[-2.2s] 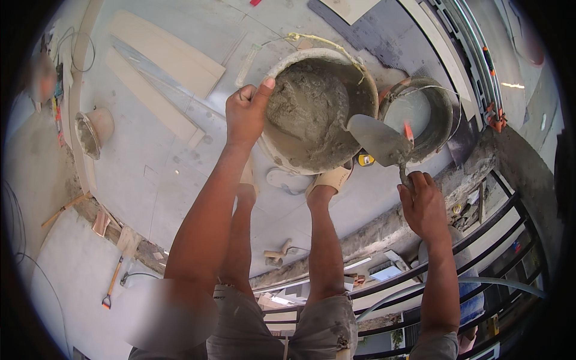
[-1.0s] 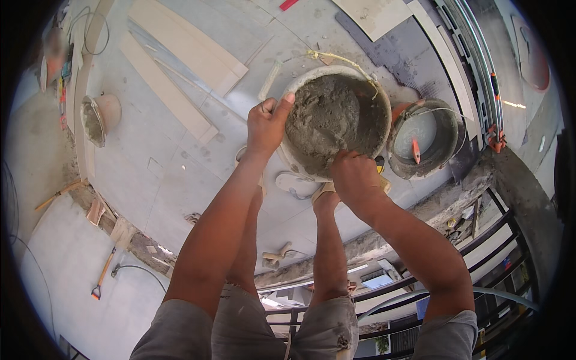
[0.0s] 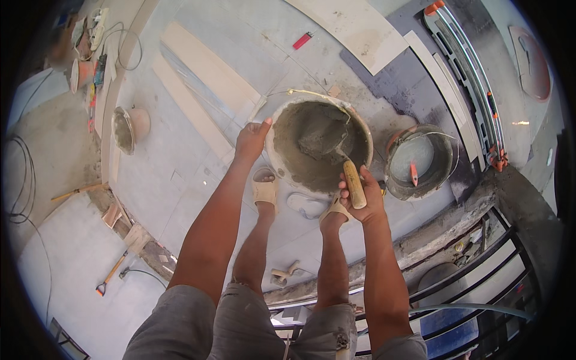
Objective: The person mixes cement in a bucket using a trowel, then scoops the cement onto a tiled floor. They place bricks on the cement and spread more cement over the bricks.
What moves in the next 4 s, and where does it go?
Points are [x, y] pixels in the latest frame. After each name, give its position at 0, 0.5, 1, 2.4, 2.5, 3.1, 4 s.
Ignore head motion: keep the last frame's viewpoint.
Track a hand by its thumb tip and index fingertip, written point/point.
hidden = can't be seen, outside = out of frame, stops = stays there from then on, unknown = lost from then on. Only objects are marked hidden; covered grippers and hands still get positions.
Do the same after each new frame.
cream cement bucket with wire handle and yellow string: [320, 146] [327, 144] [327, 144] [306, 166] [292, 175] [155, 256] [113, 182]
trowel with wooden handle: [340, 153] [336, 161] [336, 161] [329, 178] [317, 183] [174, 255] [124, 178]
left hand: [272, 122]/[263, 134] [290, 246]/[276, 235] [284, 213]/[274, 207] [325, 216]/[317, 206] [308, 225]/[305, 214] [146, 273]/[162, 274] [105, 189]/[114, 196]

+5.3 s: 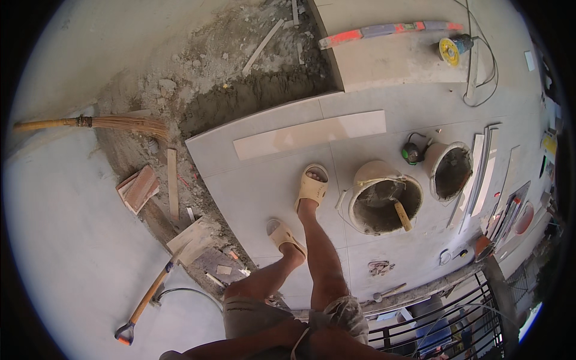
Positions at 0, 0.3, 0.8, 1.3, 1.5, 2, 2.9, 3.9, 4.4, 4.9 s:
cream cement bucket with wire handle and yellow string: [383, 200] [383, 200] [383, 200] [383, 200] [383, 200] [383, 200] [375, 195] [359, 192] [360, 189] [355, 174]
trowel with wooden handle: [395, 203] [395, 203] [395, 203] [395, 203] [395, 203] [395, 203] [395, 202] [354, 190] [346, 192] [351, 189]
left hand: [300, 346]/[307, 339] [282, 296]/[287, 281] [223, 133]/[224, 104] [223, 130]/[218, 93] [214, 139]/[210, 107] [232, 137]/[230, 107] [364, 191]/[357, 186] [355, 170]/[347, 174] [358, 168]/[348, 173] [343, 143]/[333, 145]
right hand: [315, 340]/[313, 333] [305, 325]/[304, 326] [262, 205]/[263, 203] [269, 198]/[271, 190] [292, 188]/[300, 182] [325, 193]/[328, 190] [398, 208]/[404, 202] [351, 211]/[354, 212] [343, 201]/[347, 203] [358, 210]/[360, 208]

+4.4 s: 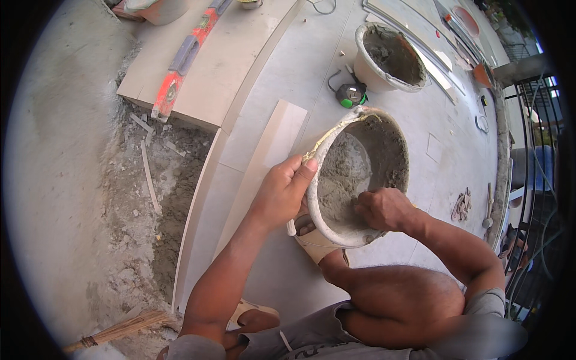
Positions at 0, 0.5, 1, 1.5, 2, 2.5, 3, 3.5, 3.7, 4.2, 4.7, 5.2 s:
cream cement bucket with wire handle and yellow string: [356, 176] [335, 172] [346, 168] stops
trowel with wooden handle: [355, 200] [352, 190] [299, 191] [195, 205] [175, 207] [188, 176] [187, 142] [201, 155] [204, 146] [202, 138] [349, 157] [355, 176]
left hand: [314, 158]/[318, 178] [275, 158]/[277, 174] [219, 297]/[220, 294] [235, 347]/[234, 341] [190, 310]/[189, 298] [205, 274]/[193, 267] [204, 271]/[196, 265] [205, 267]/[197, 263] [205, 268]/[198, 264] [205, 265]/[199, 262] [201, 265]/[195, 261] [193, 276]/[186, 272]
right hand: [361, 210]/[369, 207] [384, 198]/[385, 194] [343, 191]/[342, 178] [200, 190]/[200, 183] [170, 191]/[172, 185] [188, 160]/[186, 153] [204, 133]/[201, 126] [195, 143]/[201, 129] [197, 129]/[202, 119] [197, 124]/[202, 117] [406, 170]/[419, 153] [363, 185]/[371, 181]

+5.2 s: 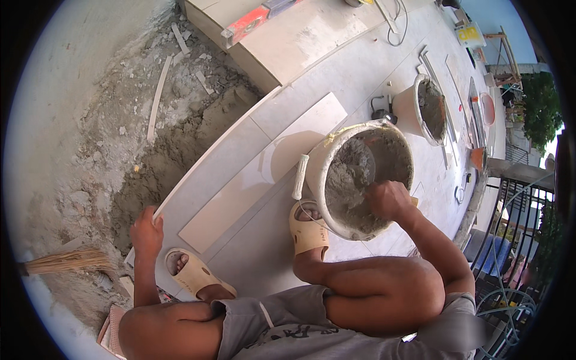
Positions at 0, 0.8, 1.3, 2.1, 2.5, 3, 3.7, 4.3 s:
trowel with wooden handle: [364, 187] [372, 196] [300, 146] [119, 230] [120, 238] [132, 228] [288, 107] [373, 177]
left hand: [158, 224]/[152, 217] [163, 220]/[155, 212] [173, 216]/[161, 206] [215, 233]/[209, 226] [208, 233]/[201, 224] [204, 234]/[198, 225] [195, 234]/[187, 228] [189, 240]/[184, 234]
right hand: [369, 197]/[374, 197] [399, 209]/[405, 213] [352, 158]/[355, 153] [135, 229]/[134, 218] [123, 230]/[129, 218] [136, 217]/[142, 210] [343, 124]/[354, 108] [379, 198]/[384, 195]

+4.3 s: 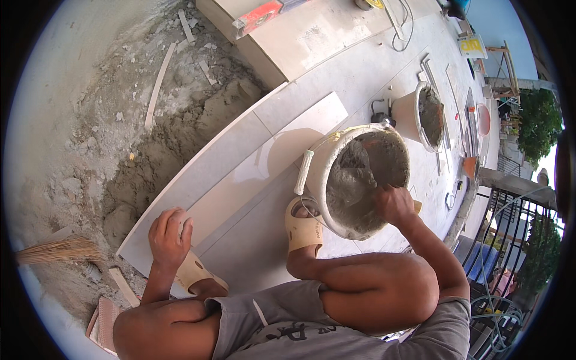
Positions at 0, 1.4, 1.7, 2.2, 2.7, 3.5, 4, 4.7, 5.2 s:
trowel with wooden handle: [369, 178] [225, 140] [139, 174] [125, 197] [165, 149] [354, 163] [343, 171] [354, 199] [315, 151]
left hand: [182, 233]/[177, 226] [232, 246]/[224, 240] [231, 241]/[225, 238] [233, 241]/[227, 238] [229, 243]/[222, 238] [205, 233]/[200, 217] [307, 146]/[294, 154] [220, 190]/[213, 184] [164, 217]/[186, 216]
right hand: [375, 200]/[380, 196] [277, 139]/[280, 138] [160, 166]/[161, 157] [129, 185]/[139, 175] [178, 133]/[189, 121] [369, 186]/[371, 179] [356, 191]/[360, 192] [379, 211]/[382, 217] [367, 156]/[366, 158]

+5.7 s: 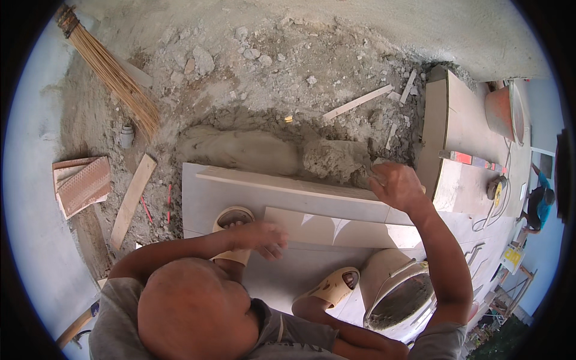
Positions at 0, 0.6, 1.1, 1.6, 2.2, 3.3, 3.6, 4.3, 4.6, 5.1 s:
trowel with wooden handle: [344, 162] [336, 162] [374, 172] [397, 166] [383, 177] [457, 297] [445, 303] [419, 308] [405, 301] [389, 285]
long beige tile strip: [306, 187] [306, 187] [306, 187] [306, 187] [306, 187] [429, 79] [430, 93] [431, 85] [453, 115] [453, 115]
left hand: [281, 236]/[282, 237] [282, 235]/[284, 237] [280, 235]/[283, 236] [275, 237]/[279, 236] [297, 214]/[305, 201] [416, 81]/[408, 65] [429, 78]/[421, 68] [430, 69]/[423, 61] [441, 112]/[435, 101] [349, 199]/[340, 191]
right hand: [374, 181]/[375, 170] [361, 165]/[370, 167] [399, 176]/[403, 177] [421, 186]/[426, 182] [389, 194]/[395, 190] [445, 318]/[436, 314] [434, 324]/[424, 321] [415, 330]/[406, 330] [397, 324]/[406, 317] [384, 309]/[388, 306]

